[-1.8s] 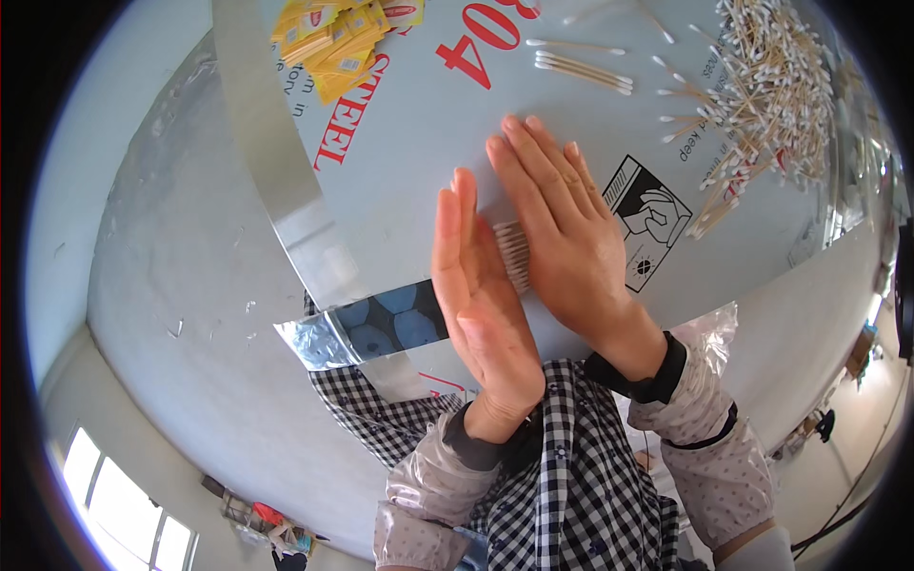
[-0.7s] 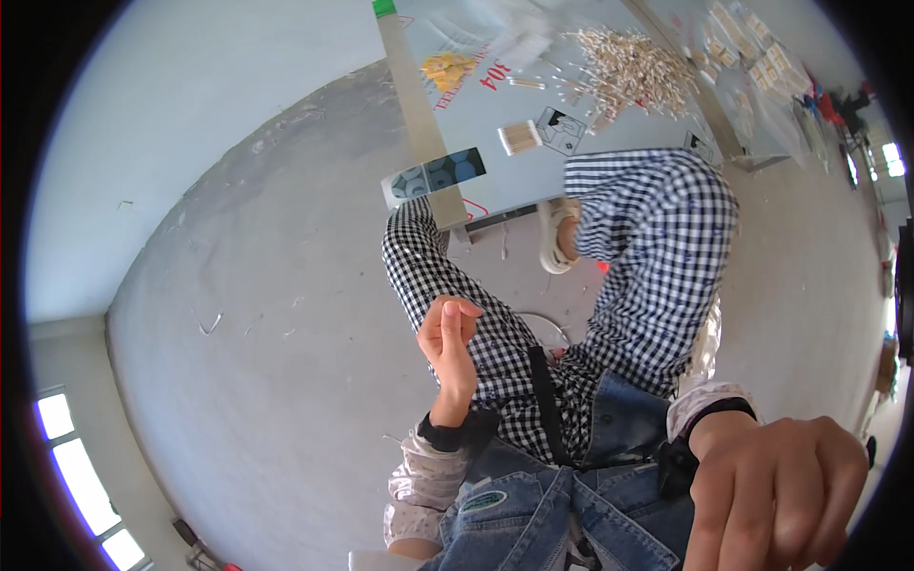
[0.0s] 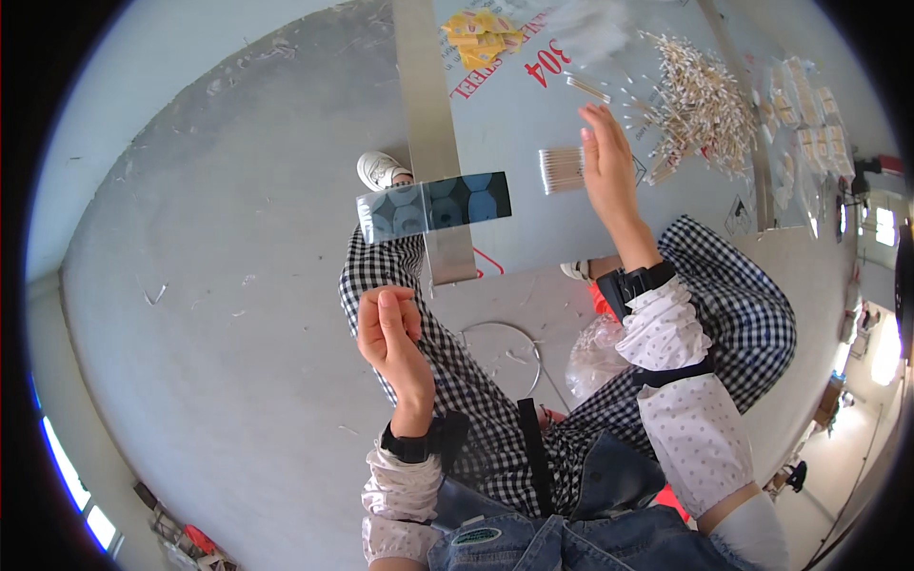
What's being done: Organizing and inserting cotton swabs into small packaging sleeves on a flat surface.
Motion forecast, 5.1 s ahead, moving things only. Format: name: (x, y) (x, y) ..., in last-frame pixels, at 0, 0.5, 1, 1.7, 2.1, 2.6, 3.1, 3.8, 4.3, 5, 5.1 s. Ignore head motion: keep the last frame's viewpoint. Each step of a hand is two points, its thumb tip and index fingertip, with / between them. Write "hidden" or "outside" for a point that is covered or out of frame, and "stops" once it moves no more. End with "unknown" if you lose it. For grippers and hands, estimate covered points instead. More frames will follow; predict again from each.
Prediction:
row of cotton swabs: (564, 170) (552, 173) (495, 198) (490, 196) (495, 191) (502, 184) (502, 184) (500, 183) (495, 190) stops
left hand: (379, 291)/(408, 295) (415, 253)/(438, 259) (466, 243)/(460, 229) (470, 211)/(465, 192) (471, 208)/(470, 189) (470, 209)/(464, 189) (477, 209)/(471, 194) (506, 209)/(489, 156) (490, 218)/(484, 166) (441, 197)/(425, 166) (441, 197)/(425, 167)
right hand: (580, 128)/(582, 108) (557, 138)/(561, 106) (513, 164)/(493, 122) (499, 162)/(492, 124) unknown

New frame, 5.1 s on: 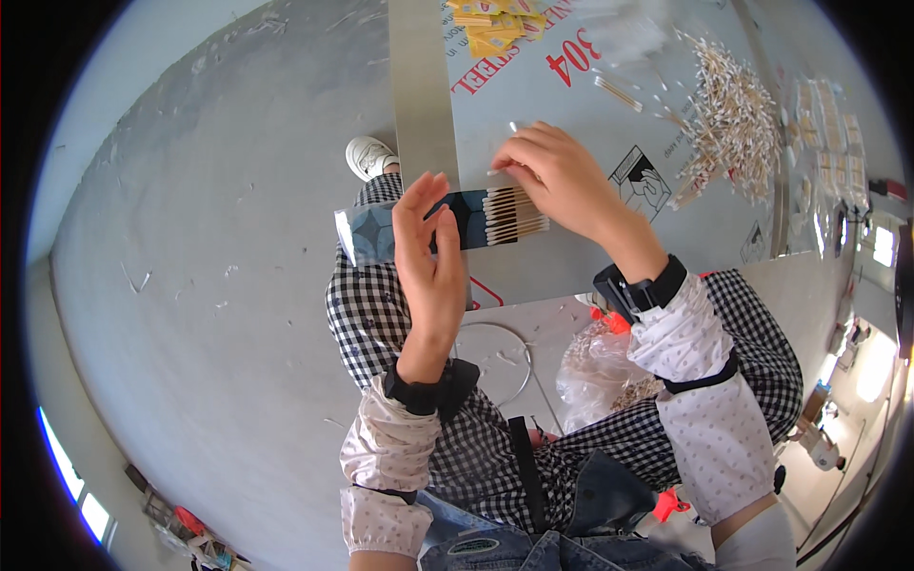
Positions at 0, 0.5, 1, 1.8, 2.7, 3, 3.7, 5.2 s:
row of cotton swabs: (516, 213) (530, 208) (529, 206) (515, 210) (515, 210) (501, 212) (497, 212) (459, 215)
clear plastic sleeve: (366, 234) (366, 234) (366, 234) (366, 234) (366, 234) (366, 234) (366, 234) (415, 227)
single cotton swab: (520, 133) (536, 148) (607, 128) (623, 124) stops
left hand: (448, 212)/(432, 175) (520, 208)/(518, 162) (510, 208)/(512, 162) (448, 212)/(430, 170) (428, 208)/(417, 162) (446, 252)/(427, 205) (481, 240)/(441, 188) (421, 249)/(425, 194)
right hand: (516, 168)/(510, 165) (561, 148)/(544, 134) (628, 127)/(631, 125) (528, 160)/(529, 159) (529, 155)/(544, 118) (514, 158)/(514, 117) (518, 168)/(504, 120) (477, 172)/(457, 126)

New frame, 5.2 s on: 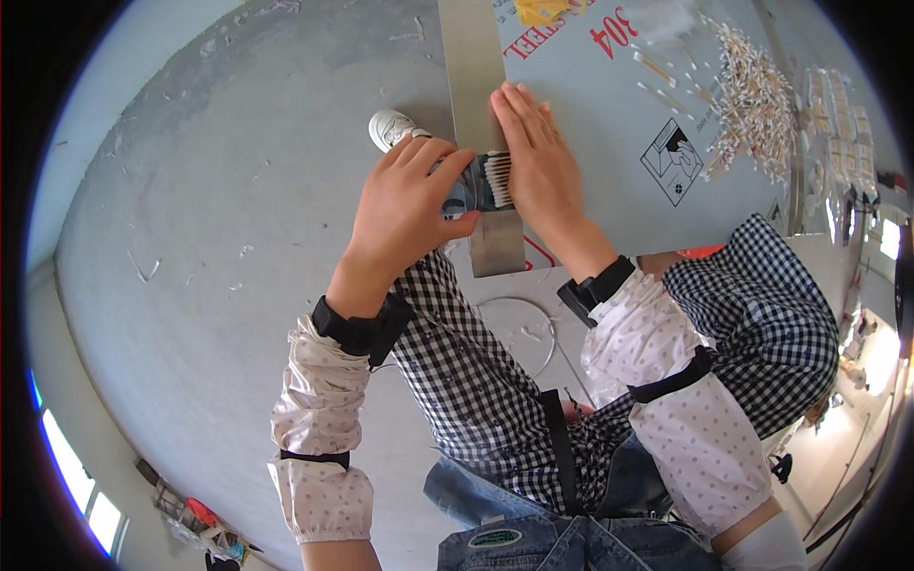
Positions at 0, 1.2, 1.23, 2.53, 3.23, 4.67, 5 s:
row of cotton swabs: (503, 178) (478, 183) (478, 183) (464, 187) stops
clear plastic sleeve: (457, 190) (448, 195) (448, 195) (439, 187) (441, 194) (436, 200) (436, 200)
yellow paper label: hidden hidden hidden hidden hidden (554, 10) (512, 129)
left hand: (463, 212)/(471, 155) (450, 212)/(470, 154) (450, 212)/(470, 154) (461, 199)/(450, 134) (440, 172)/(437, 163) (394, 157)/(400, 149) (420, 168)/(409, 151)
right hand: (518, 138)/(501, 92) (486, 140)/(481, 96) (486, 140)/(481, 97) (479, 143)/(481, 99) (517, 82)/(531, 38) (561, 6)/(554, 1) (526, 118)/(525, 115)

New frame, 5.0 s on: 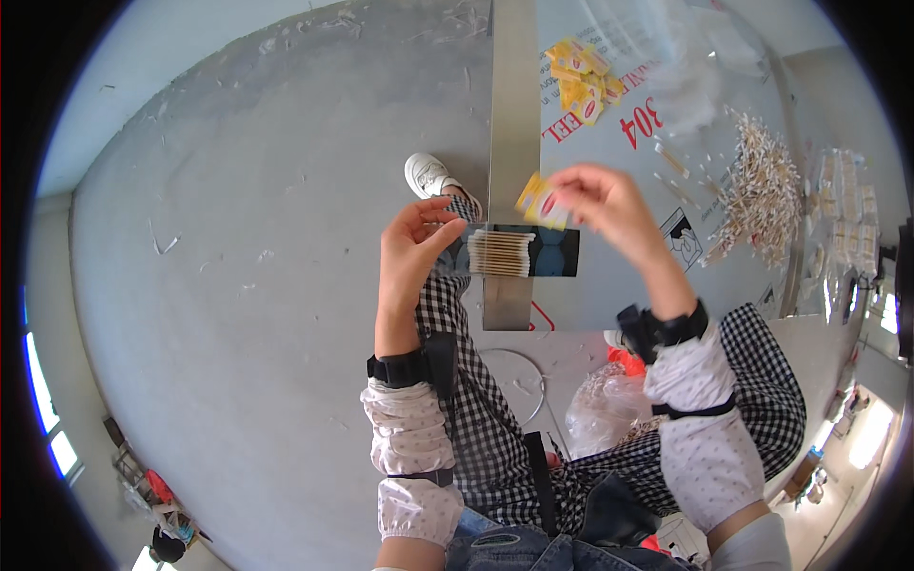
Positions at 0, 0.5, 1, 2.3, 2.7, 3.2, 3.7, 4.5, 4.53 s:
yellow paper label: (544, 201) (518, 250) (514, 247) (502, 248) stops
left hand: (458, 220)/(449, 202) (483, 243)/(469, 234) (489, 244)/(473, 234) (482, 237)/(472, 236) (483, 235)/(475, 236) (485, 235)/(477, 232) (490, 255)/(475, 229) (489, 248)/(474, 229) (484, 242)/(471, 227)
right hand: (559, 194)/(558, 190) (530, 239)/(536, 234) (524, 237)/(530, 232) (559, 240)/(560, 215) (545, 244)/(550, 210) (562, 252)/(566, 217) (529, 260)/(551, 217) (558, 246)/(561, 214) (558, 244)/(562, 213)

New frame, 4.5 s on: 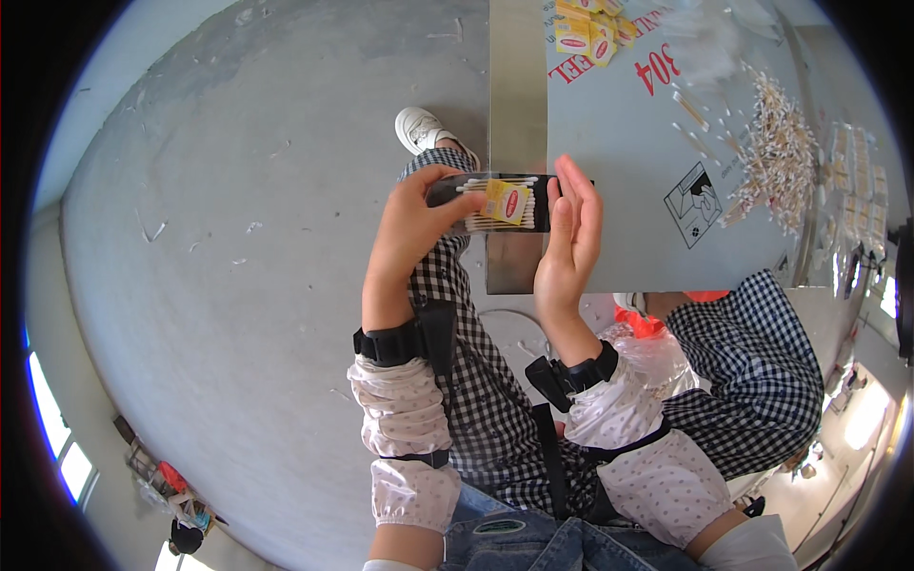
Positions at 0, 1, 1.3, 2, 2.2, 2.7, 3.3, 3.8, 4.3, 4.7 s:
small bunch of cotton swabs: (690, 110) (690, 110) (690, 110) (690, 110) (690, 110) (699, 127) (675, 157) (657, 162) (674, 171) (681, 158)
left hand: (480, 199)/(465, 183) (455, 177)/(452, 172) (449, 210)/(426, 178) (585, 295)/(587, 267) (612, 237)/(631, 200) (665, 145)/(681, 122) (626, 170)/(641, 158) (609, 166)/(614, 154) (635, 186)/(641, 176) (641, 200)/(658, 151)
right hand: (565, 198)/(567, 163) (562, 198)/(561, 158) (609, 241)/(619, 198) (784, 293)/(798, 275) (729, 213)/(737, 181) (707, 129)/(709, 114) (683, 189)/(687, 175) (687, 188)/(693, 170) (686, 147)/(690, 140) (696, 191)/(707, 183)

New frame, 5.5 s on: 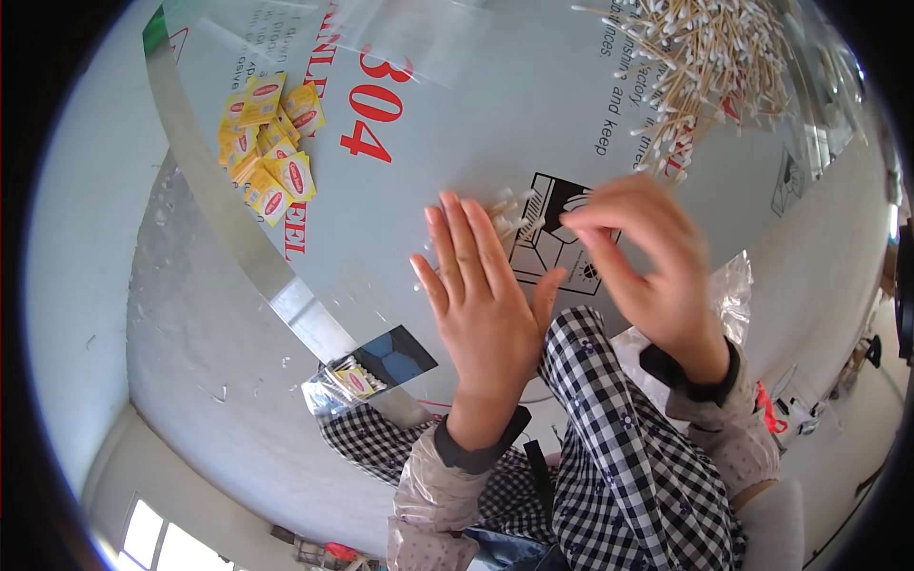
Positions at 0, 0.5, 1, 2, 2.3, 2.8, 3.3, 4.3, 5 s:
small bunch of cotton swabs: (501, 217) (485, 201) (447, 216) (447, 216) (447, 216) (447, 216) (447, 216) (461, 216) (456, 227)
left hand: (563, 263)/(466, 201) (564, 226)/(447, 167) (536, 272)/(526, 270) (483, 260)/(473, 248) (472, 281)/(460, 279) (459, 276)/(447, 272) (502, 294)/(494, 284) (440, 252)/(391, 182) (375, 267)/(341, 198)

